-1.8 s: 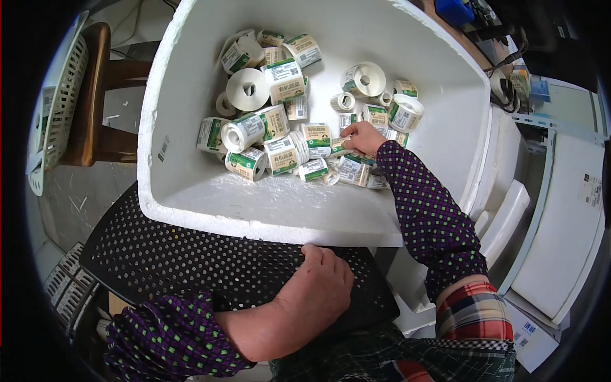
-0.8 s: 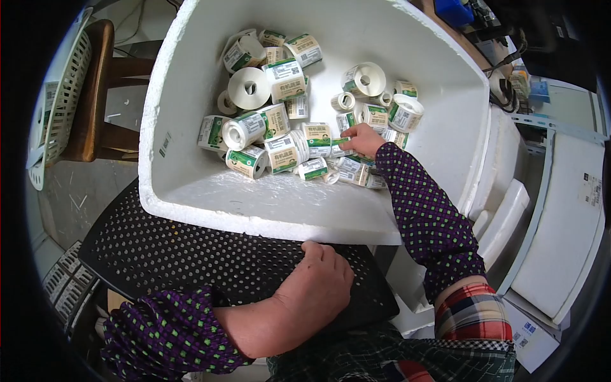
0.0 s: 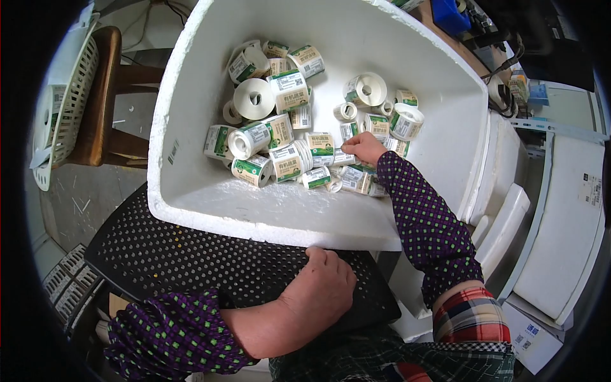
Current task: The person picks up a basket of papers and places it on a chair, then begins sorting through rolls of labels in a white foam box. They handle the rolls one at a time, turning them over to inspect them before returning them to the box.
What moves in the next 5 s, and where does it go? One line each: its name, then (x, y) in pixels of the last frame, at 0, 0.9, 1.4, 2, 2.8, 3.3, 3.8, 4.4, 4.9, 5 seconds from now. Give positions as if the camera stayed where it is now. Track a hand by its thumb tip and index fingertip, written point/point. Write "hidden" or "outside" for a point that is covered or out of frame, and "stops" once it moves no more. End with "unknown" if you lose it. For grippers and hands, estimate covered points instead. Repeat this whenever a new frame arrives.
small green and white label roll: (344, 155) (350, 146) (68, 89) (61, 73) stops
medium green and white label roll: (320, 149) (320, 149) hidden hidden (320, 153) (320, 148) (320, 148) (324, 152) (398, 153) (396, 149)
left hand: (334, 289)/(334, 265) (334, 286)/(333, 267) (339, 278)/(334, 267) (359, 279)/(359, 265) (333, 290)/(335, 271) (334, 291)/(338, 270) (332, 291)/(341, 269) (330, 289)/(339, 268) stops
right hand: (343, 150)/(345, 149) (355, 140)/(354, 136) unknown

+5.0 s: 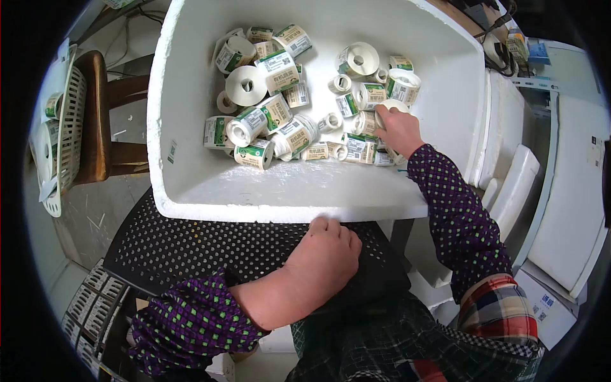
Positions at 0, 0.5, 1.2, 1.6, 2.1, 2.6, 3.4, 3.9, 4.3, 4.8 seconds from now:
medium green and white label roll: (393, 113) (391, 108) (400, 123) hidden hidden hidden hidden hidden hidden hidden
thin label roll: (337, 151) (337, 151) (337, 151) (337, 151) (334, 153) (339, 136) (342, 132) (75, 100) hidden hidden
left hand: (337, 255)/(341, 235) (336, 259)/(338, 236) (339, 260)/(337, 239) (335, 265)/(336, 240) (337, 261)/(335, 239) (338, 258)/(334, 240) (335, 258)/(333, 239) (355, 243)/(349, 238) (355, 244)/(353, 236) (360, 248)/(359, 239)
right hand: (379, 128)/(380, 112) (373, 122)/(375, 111) (396, 138)/(403, 139) (328, 121)/(322, 102) (338, 152)/(330, 143) (347, 134)/(339, 130) (354, 128)/(341, 122) (83, 78)/(75, 72) unknown

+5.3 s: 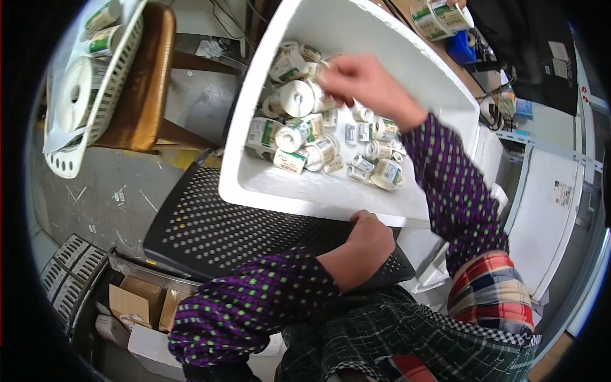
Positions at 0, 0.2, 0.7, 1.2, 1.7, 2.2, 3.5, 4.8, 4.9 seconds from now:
large loosely wound label roll: (321, 153) (321, 153) (321, 153) (321, 153) (321, 153) (321, 153) (317, 149) (346, 153) (346, 153)
right hand: (318, 81)/(326, 92) (357, 159)/(358, 158) (343, 157)/(347, 155) (345, 156)/(345, 157) (345, 154)/(346, 159) (344, 159)/(344, 161) (310, 163)/(339, 134) (339, 165)/(347, 142) (341, 155)/(347, 136)

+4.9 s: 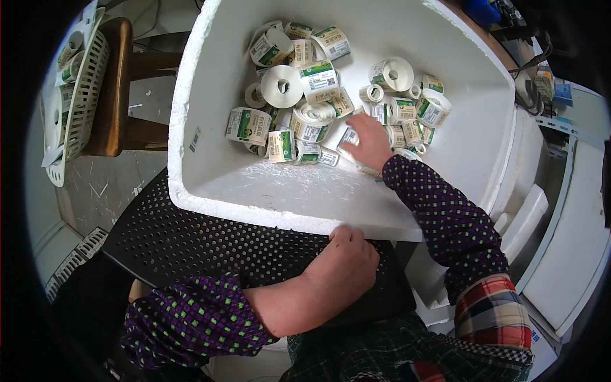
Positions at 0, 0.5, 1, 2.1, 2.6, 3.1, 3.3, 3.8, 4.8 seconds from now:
small beige label roll: (341, 102) (344, 106) (367, 114) (385, 137) (384, 139) (381, 142) stops
left hand: (354, 267)/(351, 254) (353, 269)/(352, 254) (354, 268)/(353, 253) (353, 269)/(362, 247) (352, 268)/(366, 245) (351, 268)/(362, 245) (351, 269)/(360, 248) (355, 269)/(362, 250) (353, 270)/(352, 254)
right hand: (343, 145)/(349, 122) (357, 109)/(341, 87) (362, 128)/(381, 106) (393, 153)/(375, 128) (386, 148)/(378, 128) (391, 158)/(379, 130) (382, 155)/(381, 131) (352, 86)/(361, 85) (380, 92)/(388, 69)

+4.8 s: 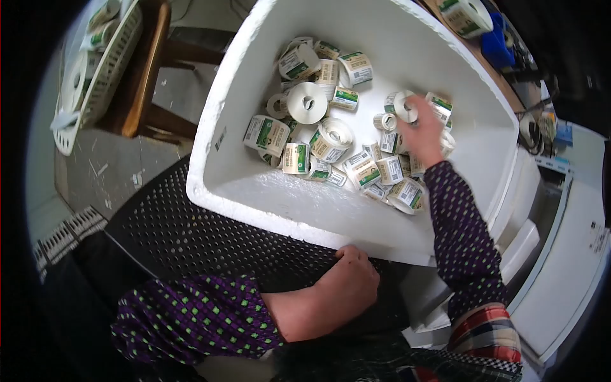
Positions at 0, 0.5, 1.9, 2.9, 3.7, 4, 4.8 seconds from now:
large label roll with translucent backing: (331, 140) (328, 139) (412, 126) stops
small green-striped label roll: (319, 169) (319, 169) (319, 169) (316, 164) (318, 164) (318, 164) (407, 159)
left hand: (356, 285)/(356, 269) (354, 291)/(349, 281) (354, 291)/(355, 275) (354, 288)/(351, 279) (357, 291)/(353, 281) (357, 291)/(351, 283) (354, 289)/(354, 273)
right hand: (397, 121)/(407, 101) (340, 153)/(335, 125) (408, 149)/(409, 129) (322, 176)/(313, 160) (316, 151)/(323, 164) (317, 149)/(325, 165) (411, 174)/(424, 169)

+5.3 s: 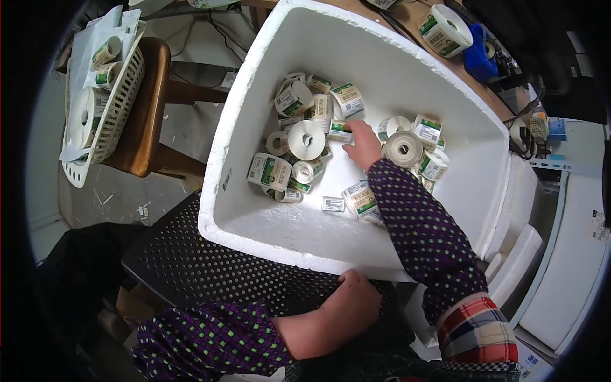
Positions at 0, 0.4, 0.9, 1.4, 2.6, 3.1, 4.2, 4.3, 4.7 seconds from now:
small green-banded label roll: (340, 131) (340, 149) (351, 155) (356, 162) (350, 174) stops
wide beige and white label roll: (347, 100) (347, 100) (347, 100) (347, 100) (345, 98) (370, 125) stops
right hand: (346, 145)/(347, 128) (351, 148)/(356, 138) (351, 149)/(348, 143) (357, 149)/(344, 158) (338, 108)/(352, 85) (338, 138)/(343, 127) (355, 151)/(347, 138) (361, 147)/(349, 141) (365, 134)/(349, 140)

